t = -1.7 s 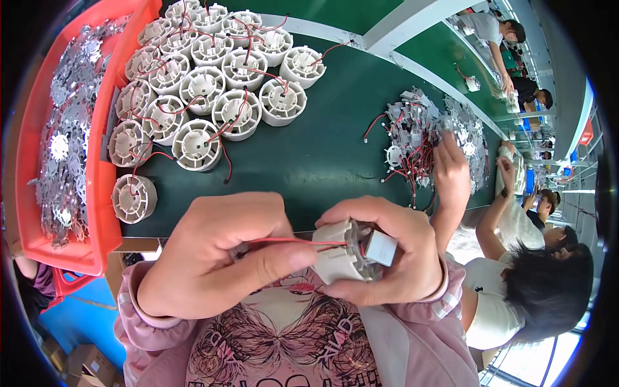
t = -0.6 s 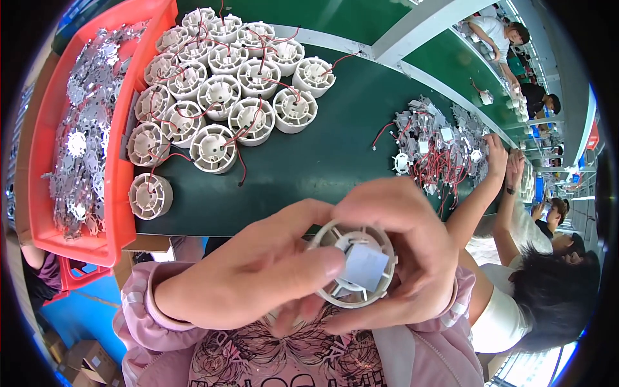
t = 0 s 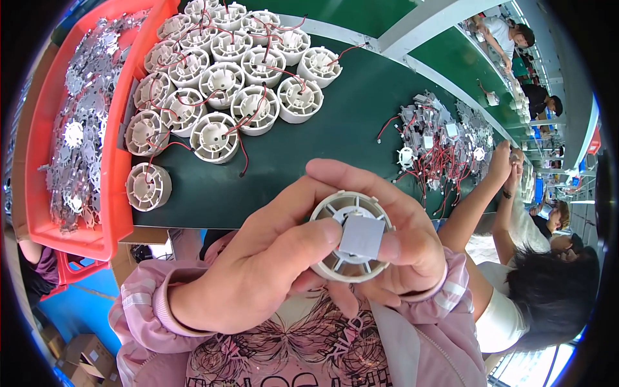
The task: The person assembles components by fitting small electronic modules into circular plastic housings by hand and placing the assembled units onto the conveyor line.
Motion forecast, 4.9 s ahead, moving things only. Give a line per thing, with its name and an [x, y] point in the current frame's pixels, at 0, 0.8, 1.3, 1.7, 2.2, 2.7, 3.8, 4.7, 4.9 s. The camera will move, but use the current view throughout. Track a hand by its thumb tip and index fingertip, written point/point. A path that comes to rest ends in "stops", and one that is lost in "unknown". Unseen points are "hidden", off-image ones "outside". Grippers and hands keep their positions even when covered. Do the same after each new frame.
white round housing with fitted module: [351, 237] [341, 10] [436, 37] stops
white round plastic housing: [148, 187] [148, 187] [141, 184] [199, 202] [310, 230] [342, 242] [336, 180] stops
grey electronic module with red wire: hidden hidden hidden hidden hidden hidden hidden [350, 225] [344, 212]
left hand: [350, 213]/[353, 201] [272, 199]/[281, 169] [149, 258]/[135, 241] [213, 254]/[214, 219] [306, 226]/[292, 205] [297, 222]/[281, 248] [288, 207]/[305, 185] [329, 226]/[341, 194] [315, 207]/[329, 185]
right hand: [411, 248]/[315, 177] [330, 11]/outside [172, 215]/[171, 201] [267, 263]/[248, 252] [304, 249]/[309, 213] [332, 270]/[320, 218] [388, 121]/[387, 113] [321, 257]/[328, 230] [333, 229]/[357, 184]

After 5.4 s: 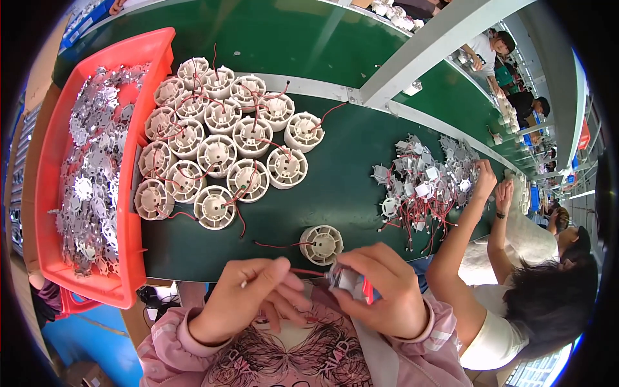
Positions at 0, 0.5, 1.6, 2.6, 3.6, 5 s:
white round plastic housing: [321, 244] [321, 244] [326, 251] [328, 253] [343, 301] [323, 49]
grey electronic module with red wire: [348, 282] [335, 258] [332, 262] [340, 261] [355, 296] [335, 40]
left hand: [285, 273]/[302, 276] [318, 274]/[319, 222] [328, 272]/[317, 226] [308, 265]/[308, 247] [337, 309]/[328, 256] [295, 243]/[296, 211]
right hand: [338, 291]/[337, 259] [331, 266]/[329, 234] [339, 258]/[331, 228] [325, 278]/[321, 235] [334, 333]/[333, 267] [321, 49]/[334, 26]

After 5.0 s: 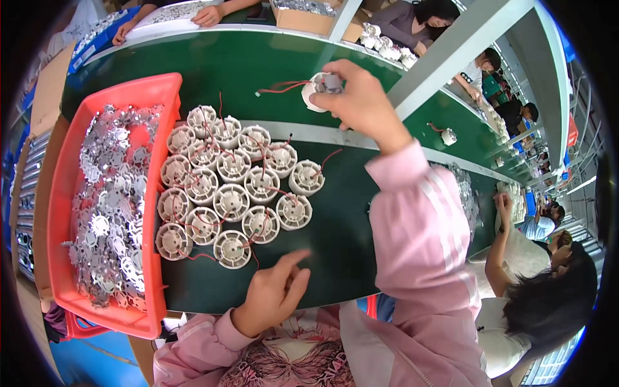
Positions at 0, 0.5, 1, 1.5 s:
white round plastic housing: [307, 178] [307, 178] [330, 260] [329, 263]
left hand: [304, 277]/[303, 249] [309, 274]/[313, 256] [320, 277]/[321, 247] [299, 281]/[309, 262]
right hand: [319, 99]/[330, 74] [319, 169]/[307, 149] [330, 274]/[345, 255] [330, 279]/[329, 246]

